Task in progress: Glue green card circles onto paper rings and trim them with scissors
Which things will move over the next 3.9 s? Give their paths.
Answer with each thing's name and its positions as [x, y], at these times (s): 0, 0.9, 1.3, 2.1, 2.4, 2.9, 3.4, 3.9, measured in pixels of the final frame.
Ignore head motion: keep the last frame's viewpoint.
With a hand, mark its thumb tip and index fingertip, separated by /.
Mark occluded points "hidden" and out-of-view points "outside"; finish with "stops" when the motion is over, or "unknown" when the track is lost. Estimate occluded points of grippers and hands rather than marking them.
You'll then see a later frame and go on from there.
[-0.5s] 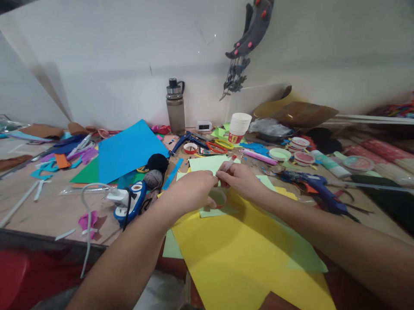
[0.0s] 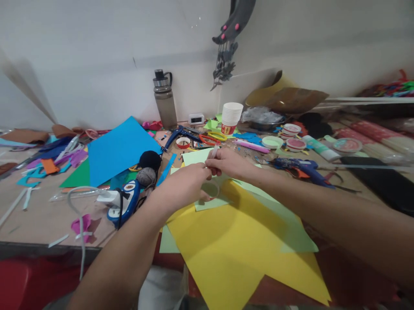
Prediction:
red pen: [213, 156] [233, 156] [232, 158] [221, 159] [221, 158] [220, 158] [218, 159] [210, 161]
left hand: [208, 198]/[209, 182] [222, 197]/[216, 186] [213, 196]/[210, 191] [215, 200]/[214, 207] [219, 202]/[214, 204] [214, 199]/[212, 204] [210, 199]/[212, 206] [211, 198]/[210, 207]
right hand: [206, 163]/[211, 169] [222, 157]/[224, 166] [222, 158]/[222, 167] [212, 160]/[213, 170] [213, 159]/[214, 169] [213, 159]/[213, 169] [211, 161]/[212, 171] [205, 164]/[208, 172]

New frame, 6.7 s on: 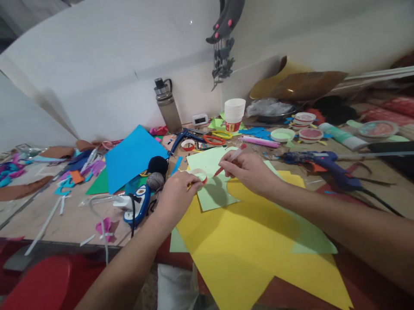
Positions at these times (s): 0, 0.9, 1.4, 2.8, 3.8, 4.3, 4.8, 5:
red and white paper ring: [198, 177] [210, 188] [210, 188] [236, 180] stops
red pen: [230, 160] [241, 177] [240, 160] [260, 156] [261, 164] stops
light green card piece: [211, 178] [213, 176] [218, 174] stops
large yellow card sheet: [225, 236] [225, 236] [247, 218] [253, 220] stops
left hand: [201, 182]/[202, 185] [209, 163]/[209, 169] [212, 176]/[210, 170] [232, 188]/[232, 190] [232, 186]/[238, 172] stops
right hand: [220, 162]/[223, 173] [233, 174]/[228, 178] [231, 159]/[224, 160] [253, 152]/[262, 173] [253, 160]/[267, 183] stops

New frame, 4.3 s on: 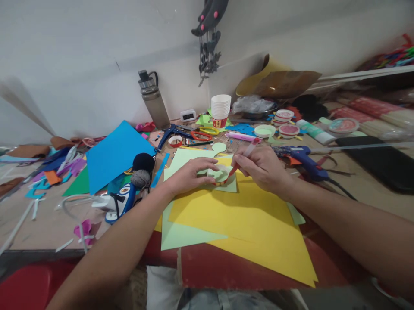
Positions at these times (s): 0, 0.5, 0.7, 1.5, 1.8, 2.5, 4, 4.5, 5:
red pen: [242, 158] [242, 159] [242, 160] [239, 173] [239, 173] [237, 178] [232, 188] [245, 171] [243, 176]
right hand: [234, 156]/[247, 176] [235, 156]/[246, 175] [234, 157]/[246, 176] [229, 176]/[233, 184] [229, 175]/[233, 183] [226, 182]/[225, 186] [220, 189]/[216, 190] [235, 172]/[234, 182] [234, 178]/[233, 185]

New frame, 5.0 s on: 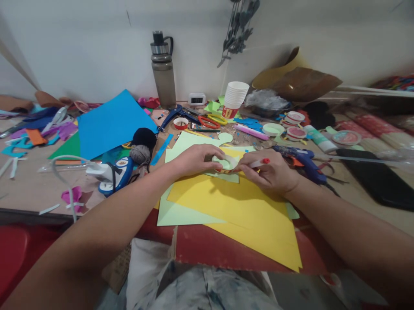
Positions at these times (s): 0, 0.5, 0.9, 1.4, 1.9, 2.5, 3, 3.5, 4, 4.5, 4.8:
red and white paper ring: [224, 164] [224, 165] [224, 165] [219, 165] [216, 154] [218, 153] [210, 152] [217, 155] [228, 166] stops
red pen: [250, 165] [249, 167] [254, 160] [255, 158] [259, 149] [255, 141] [244, 146] [249, 142] [253, 138] [263, 141] [262, 143]
light green card piece: [206, 157] [206, 157] [206, 157] [206, 157] [206, 157] [207, 159] [202, 163] [202, 177] [202, 182] stops
left hand: [222, 168]/[227, 161] [223, 169]/[227, 160] [223, 170]/[228, 160] [219, 171]/[222, 154] [213, 158]/[212, 159] [212, 154]/[214, 149] [213, 162]/[197, 153] [214, 160]/[214, 163] [226, 176]/[222, 177] [223, 173]/[227, 170] [219, 170]/[221, 173]
right hand: [241, 166]/[238, 173] [236, 168]/[233, 175] [243, 160]/[236, 171] [245, 157]/[236, 164] [256, 143]/[247, 150] [246, 137]/[238, 137] [235, 145]/[228, 146] [241, 139]/[231, 140] [247, 135]/[236, 135] [257, 136]/[240, 147] [254, 140]/[237, 152]

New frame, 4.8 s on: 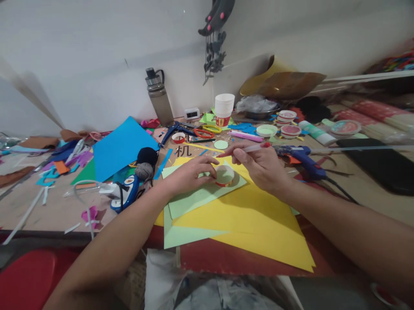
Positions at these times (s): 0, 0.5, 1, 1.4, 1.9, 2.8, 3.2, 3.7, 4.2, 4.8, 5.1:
red pen: [243, 150] [247, 171] [242, 186] [234, 195] [235, 193] [241, 189] [247, 185] [244, 187] [254, 172] [250, 163] [250, 159]
left hand: [215, 178]/[217, 181] [215, 179]/[217, 183] [216, 180]/[218, 184] [216, 181]/[218, 185] [215, 181]/[217, 185] [215, 182]/[217, 186] [216, 183]/[217, 185] [215, 182]/[217, 185] [214, 178]/[217, 181] [213, 177]/[214, 180] [216, 183]/[222, 169]
right hand: [234, 148]/[226, 160] [234, 172]/[226, 181] [227, 186]/[222, 191] [222, 195]/[216, 197] [222, 193]/[220, 196] [230, 189]/[228, 195] [234, 185]/[232, 192] [234, 187]/[231, 194] [240, 172]/[237, 182] [239, 162]/[239, 174] [239, 159]/[240, 172]

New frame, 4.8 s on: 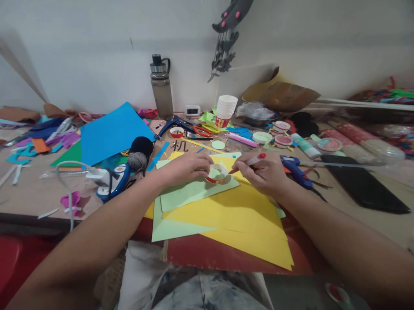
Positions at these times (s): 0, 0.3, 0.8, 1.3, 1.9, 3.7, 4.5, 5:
red and white paper ring: [217, 174] [215, 173] [217, 172] [218, 175] [215, 165] [196, 157] stops
red pen: [248, 164] [249, 159] [250, 157] [248, 155] [255, 149] [242, 167] [242, 167] hidden
dark blue hot glue gun: [292, 167] [292, 167] [292, 167] [292, 167] [292, 167] [288, 139] [242, 145] [237, 160]
left hand: [208, 174]/[209, 178] [211, 180]/[218, 168] [215, 182]/[222, 167] [215, 181]/[222, 167] [216, 170]/[220, 161] [202, 162]/[201, 150] stops
right hand: [237, 162]/[235, 174] [238, 159]/[237, 172] [236, 157]/[234, 168] [236, 156]/[237, 169] [239, 150]/[234, 160] [275, 155]/[280, 154] [242, 157]/[249, 160] [241, 168]/[246, 171]

